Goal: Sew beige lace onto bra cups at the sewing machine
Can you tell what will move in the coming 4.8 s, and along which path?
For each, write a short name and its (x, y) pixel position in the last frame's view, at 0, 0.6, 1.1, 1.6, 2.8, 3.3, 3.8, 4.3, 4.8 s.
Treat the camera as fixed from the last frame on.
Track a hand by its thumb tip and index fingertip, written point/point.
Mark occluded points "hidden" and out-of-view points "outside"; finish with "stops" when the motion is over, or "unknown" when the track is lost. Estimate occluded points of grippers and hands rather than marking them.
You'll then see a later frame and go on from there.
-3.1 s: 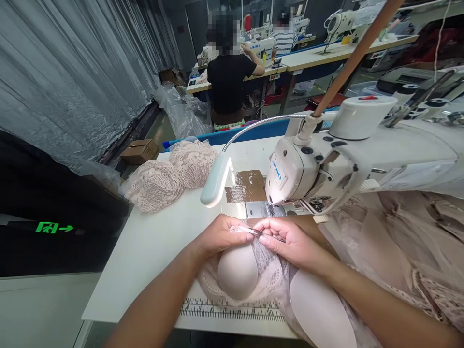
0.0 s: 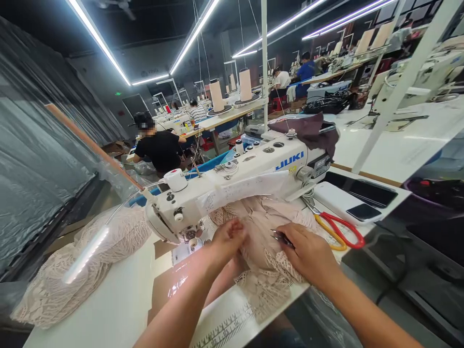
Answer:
black thread snips: (283, 239) (286, 236) (288, 233) hidden hidden (232, 262) stops
bra cup with beige lace: hidden hidden outside outside outside outside (193, 294) outside outside
bra cup with beige lace: hidden hidden (194, 331) (79, 321) (95, 329) (115, 303) (71, 347) stops
left hand: (249, 231)/(244, 224) (249, 220)/(244, 232) (139, 332)/(152, 342) (111, 346)/(127, 320) outside (131, 344)/(137, 316) outside/(121, 338) outside outside/(178, 318)

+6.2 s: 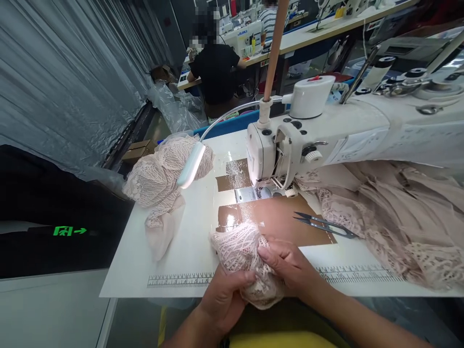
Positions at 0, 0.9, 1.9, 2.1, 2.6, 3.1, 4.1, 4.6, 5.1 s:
bra cup with beige lace: (246, 261) (247, 281) (256, 282) (258, 285) (264, 285) (224, 197) (238, 212) (237, 209) (234, 203)
left hand: (246, 274)/(250, 242) (245, 286)/(249, 269) (243, 261)/(238, 269) (250, 263)/(242, 269) (257, 256)/(251, 262) (233, 204)/(230, 214) (260, 204)/(264, 203) (257, 203)/(262, 202) (253, 201)/(257, 192)
right hand: (262, 248)/(274, 270) (252, 262)/(262, 276) (254, 257)/(250, 254) (252, 258)/(256, 267) (260, 252)/(267, 260) (286, 216)/(283, 223) (278, 207)/(263, 200) (278, 208)/(264, 206) (276, 209)/(261, 207)

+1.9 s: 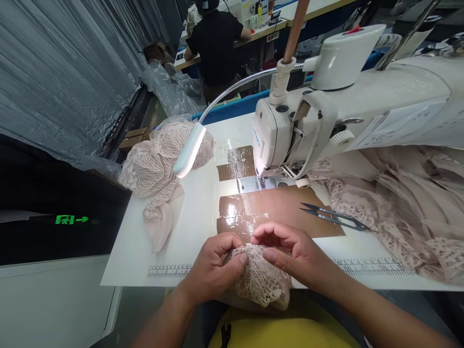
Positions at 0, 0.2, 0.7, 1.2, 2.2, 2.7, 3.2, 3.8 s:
bra cup with beige lace: (261, 276) (262, 279) (269, 279) (225, 187) (240, 202) (239, 199) (236, 193) (236, 188)
left hand: (247, 255)/(242, 263) (254, 257)/(245, 262) (263, 250)/(255, 255) (235, 194)/(233, 204) (265, 194)/(268, 193) (261, 193)/(267, 192) (257, 191)/(261, 181) (249, 192)/(246, 178)
right hand: (260, 252)/(254, 247) (257, 251)/(261, 260) (267, 246)/(273, 254) (295, 208)/(291, 215) (283, 197)/(267, 190) (284, 198)/(268, 196) (282, 199)/(266, 197) (274, 201)/(263, 196)

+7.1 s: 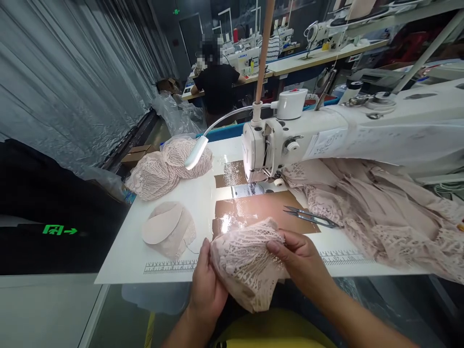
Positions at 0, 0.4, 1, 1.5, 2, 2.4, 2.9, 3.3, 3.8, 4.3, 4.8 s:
bra cup with beige lace: (249, 261) (248, 251) (246, 263) (248, 273) (250, 265) (251, 260) (257, 259) (257, 258) (261, 260) (197, 214) (230, 203)
left hand: (208, 239)/(232, 230) (254, 286)/(252, 288) (217, 245)/(228, 243) (226, 280)/(218, 240) (245, 268)/(244, 262) (242, 249)/(242, 246) (247, 268)/(246, 268) (232, 256)/(235, 229) (258, 244)/(255, 251) (190, 191)/(187, 198) (258, 210)/(259, 218)
right hand: (266, 243)/(272, 256) (273, 226)/(270, 234) (254, 245)/(245, 233) (253, 265)/(251, 269) (249, 246)/(254, 255) (249, 237)/(258, 246) (256, 234)/(261, 243) (257, 245)/(264, 257) (260, 236)/(268, 246) (279, 206)/(281, 215) (267, 203)/(257, 207)

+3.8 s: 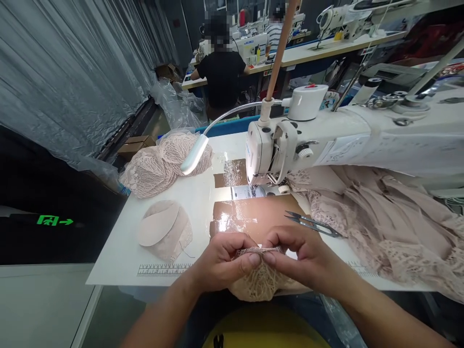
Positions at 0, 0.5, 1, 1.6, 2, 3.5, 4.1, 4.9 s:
bra cup with beige lace: (261, 276) (196, 214) (229, 205) (232, 208) (231, 203) (240, 242) (240, 237) (243, 231)
left hand: (259, 260)/(255, 265) (186, 195)/(184, 201) (258, 214)/(258, 222) (251, 204)/(255, 202) (250, 201)/(256, 199) (244, 210)/(243, 209) (223, 186)/(222, 185) (252, 209)/(258, 199)
right hand: (262, 251)/(270, 260) (283, 216)/(283, 224) (269, 208)/(258, 211) (267, 208)/(254, 204) (269, 206)/(256, 201) (264, 216)/(255, 218) (266, 217)/(259, 221) (270, 210)/(259, 207)

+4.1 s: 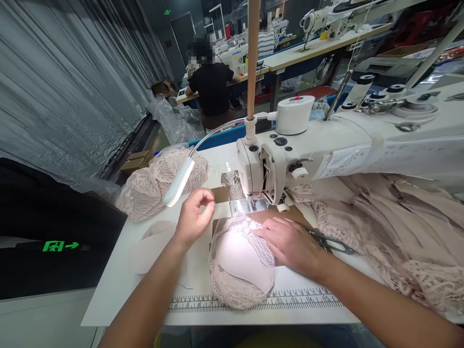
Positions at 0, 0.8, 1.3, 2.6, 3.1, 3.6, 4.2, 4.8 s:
bra cup with beige lace: (242, 261) (245, 254) (238, 240) (230, 236) (229, 236) (228, 237) (229, 236) (228, 215)
left hand: (218, 206)/(217, 205) (253, 228)/(258, 215) (241, 226)/(255, 216) (248, 244)/(254, 243) (254, 248)/(263, 240) (253, 246)/(262, 238) (243, 241)/(257, 225) (239, 220)/(254, 209)
right hand: (269, 235)/(262, 240) (272, 227)/(260, 223) (269, 225)/(260, 227) (281, 254)/(265, 252) (282, 255)/(264, 250) (284, 246)/(265, 240) (281, 244)/(266, 240) (272, 227)/(263, 228)

